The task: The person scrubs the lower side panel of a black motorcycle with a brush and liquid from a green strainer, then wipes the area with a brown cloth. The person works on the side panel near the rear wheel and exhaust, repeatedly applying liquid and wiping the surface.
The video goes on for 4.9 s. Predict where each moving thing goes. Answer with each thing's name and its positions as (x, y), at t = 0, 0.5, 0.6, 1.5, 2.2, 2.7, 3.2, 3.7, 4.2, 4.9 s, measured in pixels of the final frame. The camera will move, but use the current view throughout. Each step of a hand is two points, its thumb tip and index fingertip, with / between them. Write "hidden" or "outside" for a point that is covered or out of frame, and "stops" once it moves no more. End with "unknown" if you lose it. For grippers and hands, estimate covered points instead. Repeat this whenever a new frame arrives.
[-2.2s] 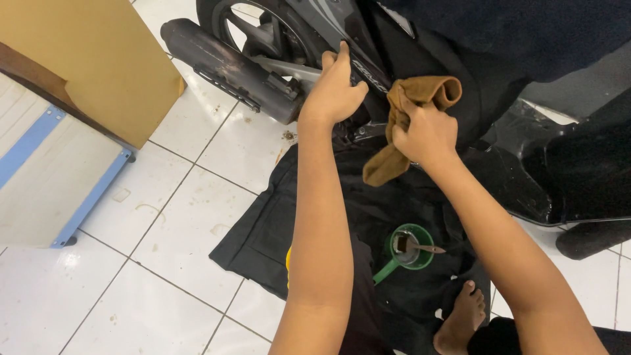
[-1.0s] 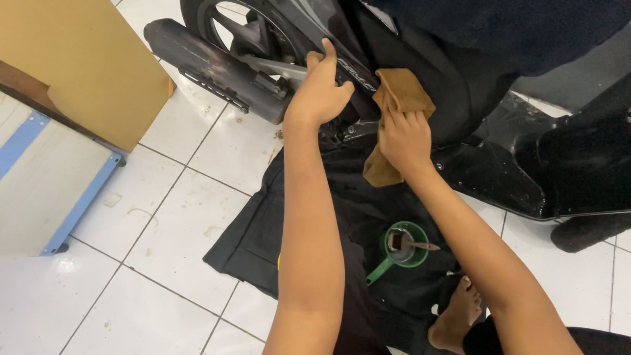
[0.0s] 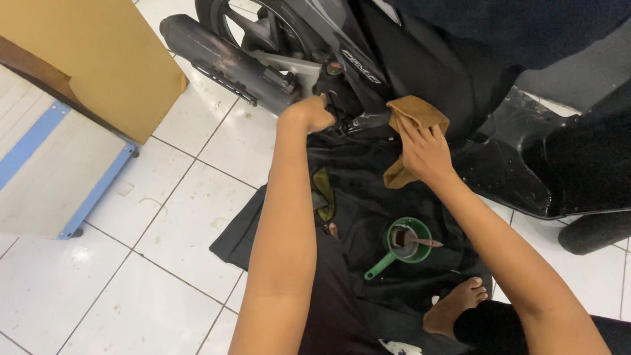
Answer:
brown cloth: (414, 126) (415, 125) (414, 125) (379, 111) (383, 120) (369, 127) (363, 133) (378, 130) (382, 127) (379, 124)
left hand: (332, 120)/(321, 99) (336, 122)/(320, 98) (333, 119)/(319, 98) (324, 106)/(321, 104) stops
right hand: (408, 134)/(393, 116) (410, 136)/(396, 117) (408, 134)/(395, 113) (366, 133)/(364, 117) (378, 143)/(372, 122) (364, 147)/(355, 131) (358, 141)/(346, 128) (375, 138)/(365, 129) (380, 141)/(362, 120) (370, 140)/(355, 119)

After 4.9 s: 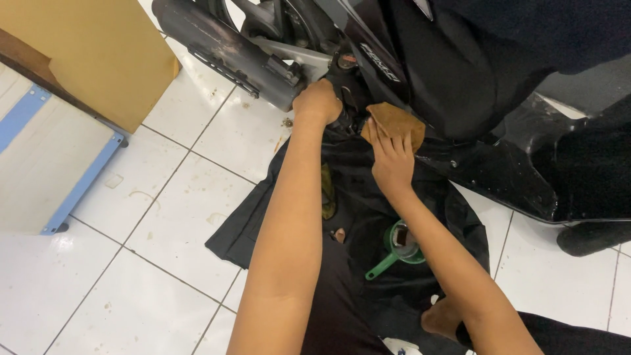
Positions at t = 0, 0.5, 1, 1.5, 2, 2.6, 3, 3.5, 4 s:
brown cloth: (394, 125) (406, 139) (422, 153) (426, 168) (422, 148) (429, 161) (424, 163) (432, 166) (431, 166)
right hand: (384, 142)/(369, 119) (384, 161)/(384, 130) (424, 162)/(426, 134) (440, 158)/(442, 127) (423, 151)/(425, 120) (434, 165)/(455, 139) (434, 163)/(453, 145) (445, 159)/(469, 152) (436, 161)/(464, 152)

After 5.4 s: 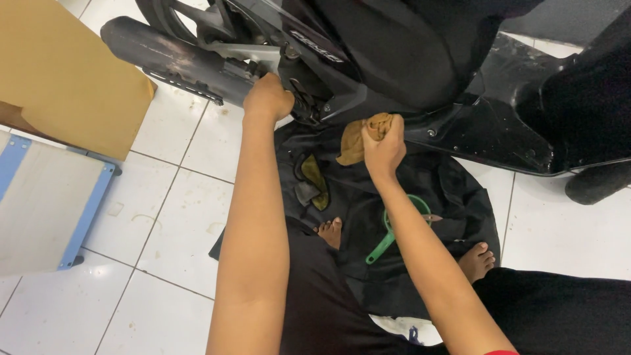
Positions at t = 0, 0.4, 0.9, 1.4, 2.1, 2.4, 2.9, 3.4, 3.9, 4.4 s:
brown cloth: (363, 136) (365, 137) (370, 138) (360, 137) (359, 138) (374, 139) (361, 140) (356, 141) (407, 138) (439, 158)
right hand: (367, 126)/(384, 128) (372, 127)/(392, 124) (381, 121)/(398, 126) (368, 128)/(386, 128) (371, 126)/(381, 128) (386, 131)/(401, 127) (370, 131)/(383, 130) (361, 128)/(375, 131) (417, 123)/(439, 126) (470, 143)/(476, 132)

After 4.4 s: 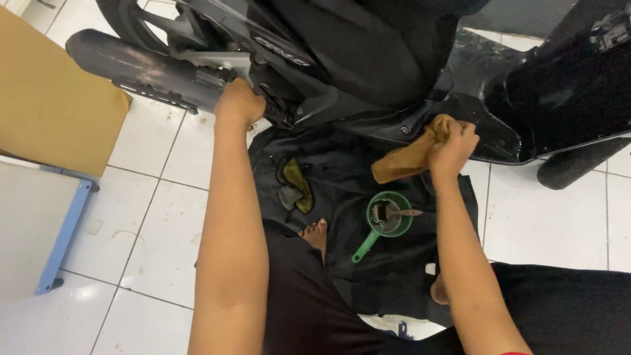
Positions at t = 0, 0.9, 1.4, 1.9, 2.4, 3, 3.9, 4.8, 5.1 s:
brown cloth: (416, 153) (475, 145) (444, 139) (449, 125) (457, 121) (449, 136) (442, 115) (483, 154) (466, 124)
left hand: (255, 99)/(253, 100) (351, 110)/(342, 111) (375, 83)/(359, 103) (382, 77)/(361, 102) stops
right hand: (444, 137)/(448, 126) (476, 142)/(485, 126) (443, 134)/(451, 114) (424, 126)/(433, 109) (437, 99)/(447, 88) (450, 105)/(463, 92) (436, 123)/(434, 106) (493, 137)/(503, 136) (459, 126)/(465, 116)

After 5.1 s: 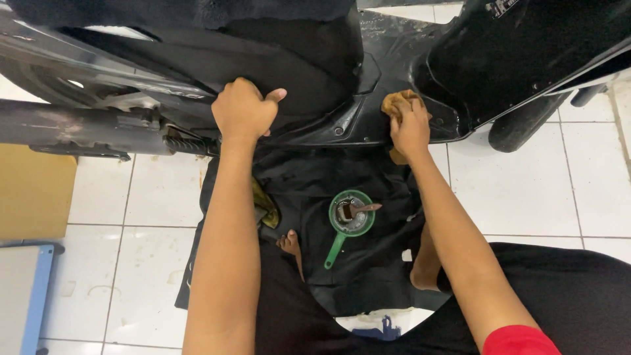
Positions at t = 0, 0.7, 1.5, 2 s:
brown cloth: (398, 110) (377, 143) (427, 153) (371, 138)
right hand: (392, 114)/(395, 103) (377, 134)/(382, 122) (439, 131)/(448, 127) (378, 134)/(369, 120)

